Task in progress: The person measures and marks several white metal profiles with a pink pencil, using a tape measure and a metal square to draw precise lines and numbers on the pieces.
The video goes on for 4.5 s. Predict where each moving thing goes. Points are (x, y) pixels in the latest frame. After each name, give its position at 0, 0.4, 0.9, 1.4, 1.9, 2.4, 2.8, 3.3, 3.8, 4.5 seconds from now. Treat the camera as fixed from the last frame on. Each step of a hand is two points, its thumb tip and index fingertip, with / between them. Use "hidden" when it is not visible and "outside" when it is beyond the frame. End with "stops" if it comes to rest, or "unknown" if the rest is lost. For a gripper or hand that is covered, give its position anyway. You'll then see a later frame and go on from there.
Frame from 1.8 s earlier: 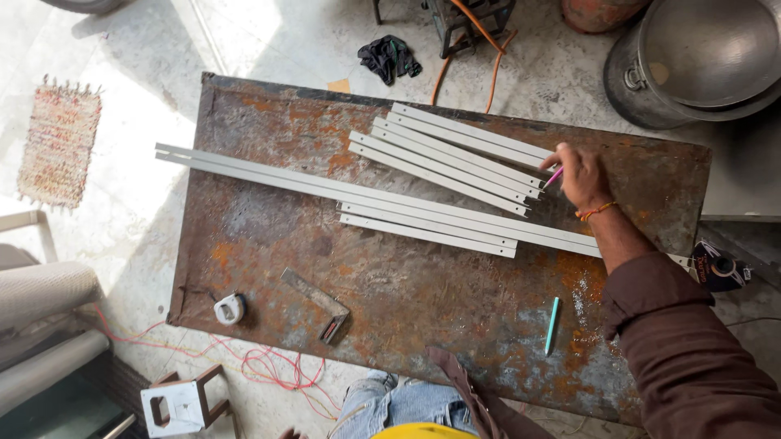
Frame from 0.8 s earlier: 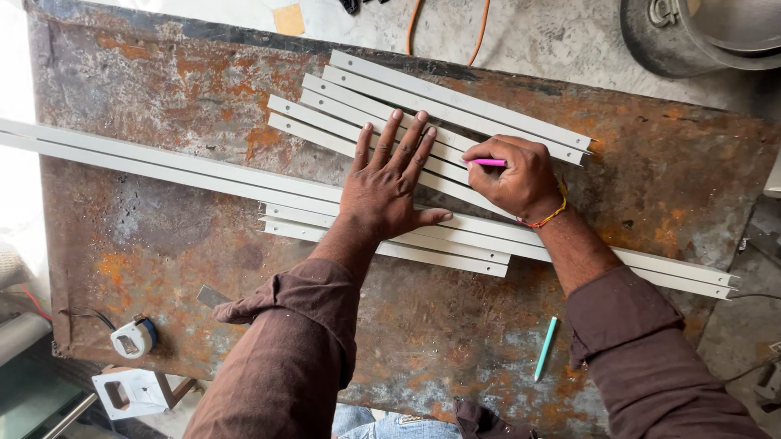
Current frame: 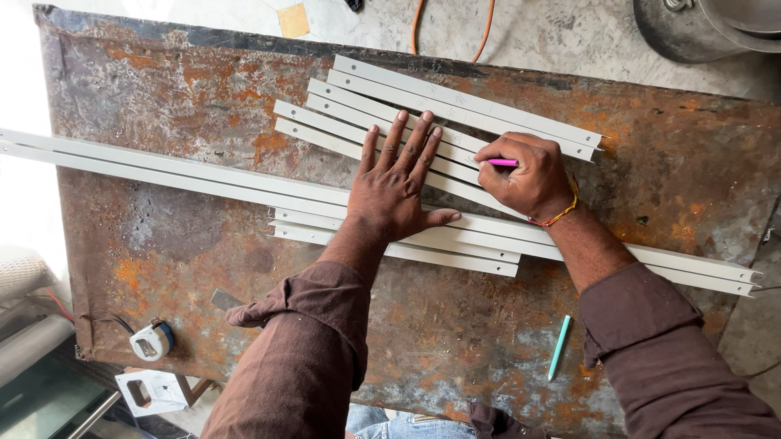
pink pencil: (502, 162) (505, 150) (506, 150) (517, 155) (511, 163) (564, 164) (608, 306) (540, 276) (531, 295) (518, 319)
short white metal profile: (400, 238) (400, 238) (400, 238) (400, 238) (400, 238) (400, 238) (400, 238) (414, 249) (417, 332) (388, 319)
short white metal profile: (395, 250) (395, 250) (395, 250) (395, 250) (395, 250) (395, 250) (395, 250) (416, 256) (421, 329) (393, 318)
left hand: (460, 221)/(437, 130) (460, 221)/(437, 129) (462, 220)/(438, 129) (462, 220)/(438, 129) (462, 220)/(439, 130) (461, 221)/(439, 129) (389, 200)/(331, 141) (309, 220)/(298, 207) (322, 291)/(316, 273) (295, 278)/(290, 265)
right hand: (484, 164)/(481, 160) (487, 153)/(484, 149) (487, 149)/(486, 147) (497, 152)/(495, 148) (493, 162)/(491, 158) (538, 160)/(530, 157) (590, 292)/(581, 277) (519, 261)/(530, 254) (490, 308)/(504, 302) (494, 317)/(512, 303)

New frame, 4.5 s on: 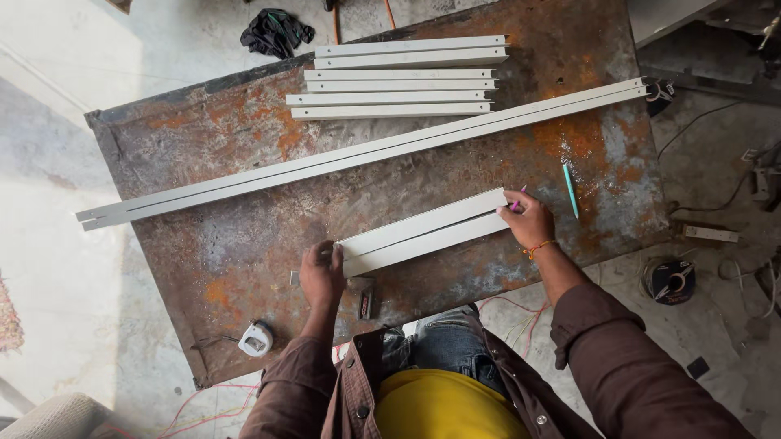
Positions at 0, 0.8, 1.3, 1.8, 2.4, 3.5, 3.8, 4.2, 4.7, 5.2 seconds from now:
pink pencil: (517, 201) (521, 205) (523, 207) (521, 212) (518, 215) (501, 250) (470, 246) (559, 215) (538, 202) (536, 202)
white and blue tape measure: (255, 340) (255, 340) (255, 340) (255, 340) (255, 340) (351, 305) (427, 284) (312, 289) (325, 271) (332, 268)
left hand: (339, 245)/(330, 241) (333, 241)/(328, 241) (340, 268)/(326, 262) (341, 263)/(332, 256) (341, 264)/(334, 255) (366, 296)/(350, 279) (457, 289)/(429, 259) (324, 281)/(320, 280) (332, 264)/(331, 263) (340, 261)/(340, 255)
right hand: (500, 210)/(507, 195) (506, 196)/(509, 188) (504, 210)/(509, 193) (502, 215)/(507, 205) (502, 215)/(506, 205) (486, 259)/(484, 253) (459, 262)/(459, 252) (539, 215)/(541, 208) (522, 206)/(527, 200) (515, 204)/(521, 197)

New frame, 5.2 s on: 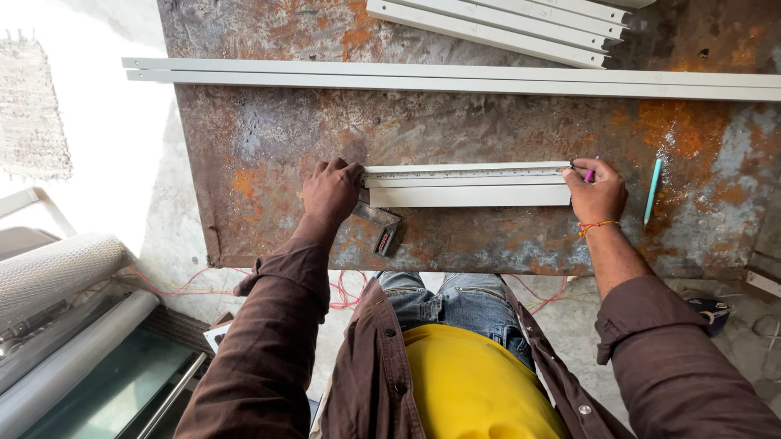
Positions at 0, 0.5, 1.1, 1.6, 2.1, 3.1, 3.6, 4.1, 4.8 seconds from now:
pink pencil: (591, 173) (517, 188) (493, 178) (495, 171) (495, 174) (500, 154) (499, 155) (516, 154) (516, 166)
white and blue tape measure: (349, 182) (353, 182) (367, 170) (367, 163) (369, 159) (375, 163) stops
left hand: (359, 178)/(361, 172) (360, 181)/(358, 176) (366, 176)/(365, 166) (367, 173)/(365, 161) (371, 170)/(369, 160) stops
right hand: (565, 170)/(575, 163) (516, 183)/(505, 186) (483, 177)/(483, 172) (484, 168)/(484, 164) (483, 170)/(484, 165) (483, 159)/(485, 149) (483, 161)/(485, 151) (507, 157)/(503, 146) (503, 167)/(503, 162)

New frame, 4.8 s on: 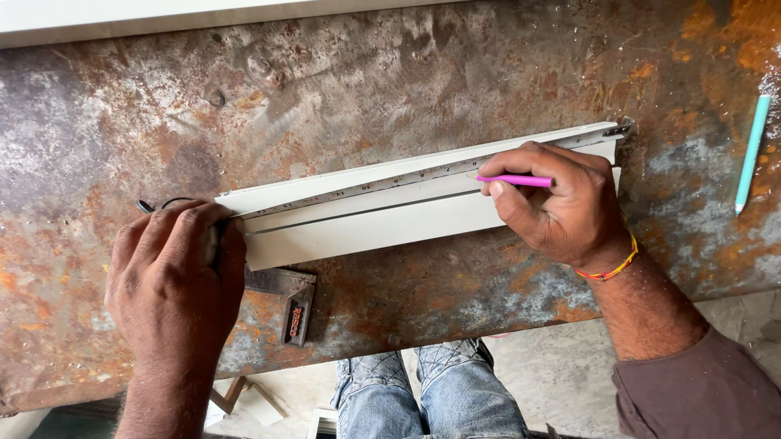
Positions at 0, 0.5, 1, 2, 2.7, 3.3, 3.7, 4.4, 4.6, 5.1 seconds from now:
pink pencil: (515, 180) (508, 186) (510, 188) (413, 203) (410, 207) (583, 189) (483, 157) (495, 164) (483, 176) (470, 181)
white and blue tape measure: (210, 241) (211, 242) (212, 242) (200, 247) (203, 250) (120, 291) (69, 349) (40, 370) stops
metal try square: (278, 283) (278, 283) (278, 283) (278, 283) (278, 283) (278, 283) (278, 283) (221, 288) (370, 253) (376, 213)
short white metal profile: (420, 179) (420, 179) (420, 179) (420, 179) (420, 179) (420, 179) (426, 173) (441, 179) (426, 189) (431, 195)
left hand: (228, 219)/(220, 213) (230, 218)/(223, 215) (231, 218)/(222, 217) (216, 225)/(210, 227) (217, 230)/(210, 229) (178, 277)/(95, 230) (122, 309)/(26, 318) (299, 321)/(259, 310) (359, 320)/(357, 291) (364, 280)/(384, 222)
right hand: (490, 186)/(488, 173) (484, 187)/(483, 175) (487, 185)/(481, 177) (394, 209)/(391, 195) (391, 214)/(389, 201) (554, 223)/(527, 196) (464, 238)/(443, 154) (465, 238)/(452, 158) (460, 242)/(446, 172) (454, 250)/(439, 180)

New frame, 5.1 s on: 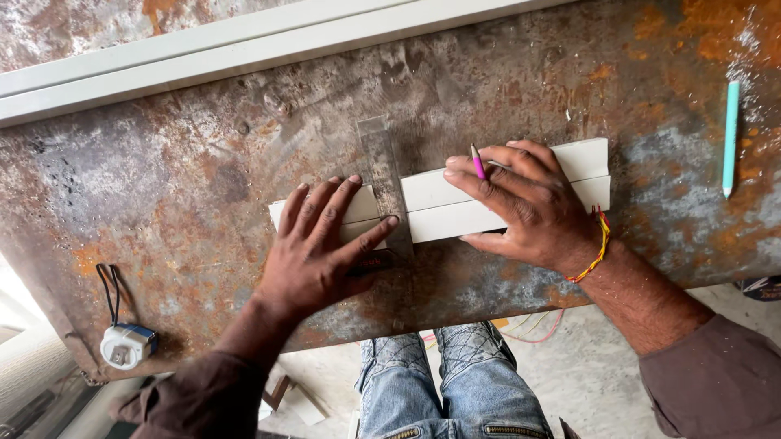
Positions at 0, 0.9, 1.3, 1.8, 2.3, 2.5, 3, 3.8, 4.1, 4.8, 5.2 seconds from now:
pink pencil: (481, 172) (602, 173) (666, 209) (664, 213) (666, 213) (673, 229) (473, 237) (435, 291) (421, 225) (468, 296) (516, 164)
metal try square: (390, 205) (385, 209) (389, 200) (392, 202) (391, 205) (386, 206) (378, 209) (378, 211) (379, 209) (379, 216) (384, 211)
left hand: (383, 267)/(398, 213) (373, 272)/(389, 218) (374, 272)/(394, 221) (373, 276)/(395, 224) (378, 279)/(396, 227) (385, 278)/(395, 226) (385, 275)/(391, 224) (382, 274)/(391, 227) stops
right hand: (469, 238)/(448, 172) (518, 213)/(561, 154) (587, 203)/(651, 178) (589, 206)/(644, 187) (590, 211)/(645, 190) (634, 219)/(676, 194) (458, 229)/(451, 197) (422, 291)/(423, 270) (421, 249)/(422, 225) (457, 297)/(448, 283) (519, 246)/(505, 166)

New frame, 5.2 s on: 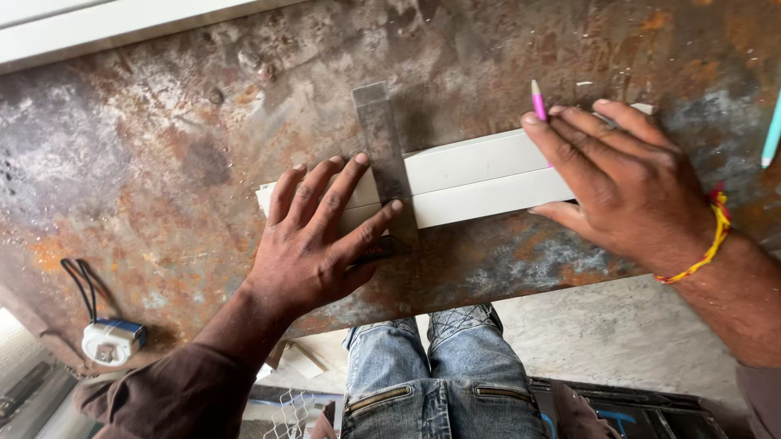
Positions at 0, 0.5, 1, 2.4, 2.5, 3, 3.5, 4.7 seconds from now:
pink pencil: (542, 119) (524, 112) (524, 112) (476, 248) (479, 252) (521, 243) (551, 102) (545, 123)
metal try square: (389, 183) (411, 174) (415, 174) (418, 172) (419, 174) (418, 175) (416, 164) (451, 154)
left hand: (386, 261)/(400, 205) (411, 253)/(422, 193) (409, 260)/(423, 194) (412, 252)/(426, 190) (410, 253)/(426, 191) (410, 253)/(430, 193) (401, 251)/(430, 190) (441, 236)/(467, 176)
right hand: (542, 215)/(531, 123) (528, 213)/(514, 123) (527, 214)/(515, 121) (467, 252)/(461, 224) (478, 258)/(473, 236) (533, 249)/(530, 238) (542, 209)/(535, 118) (552, 158)/(552, 121)

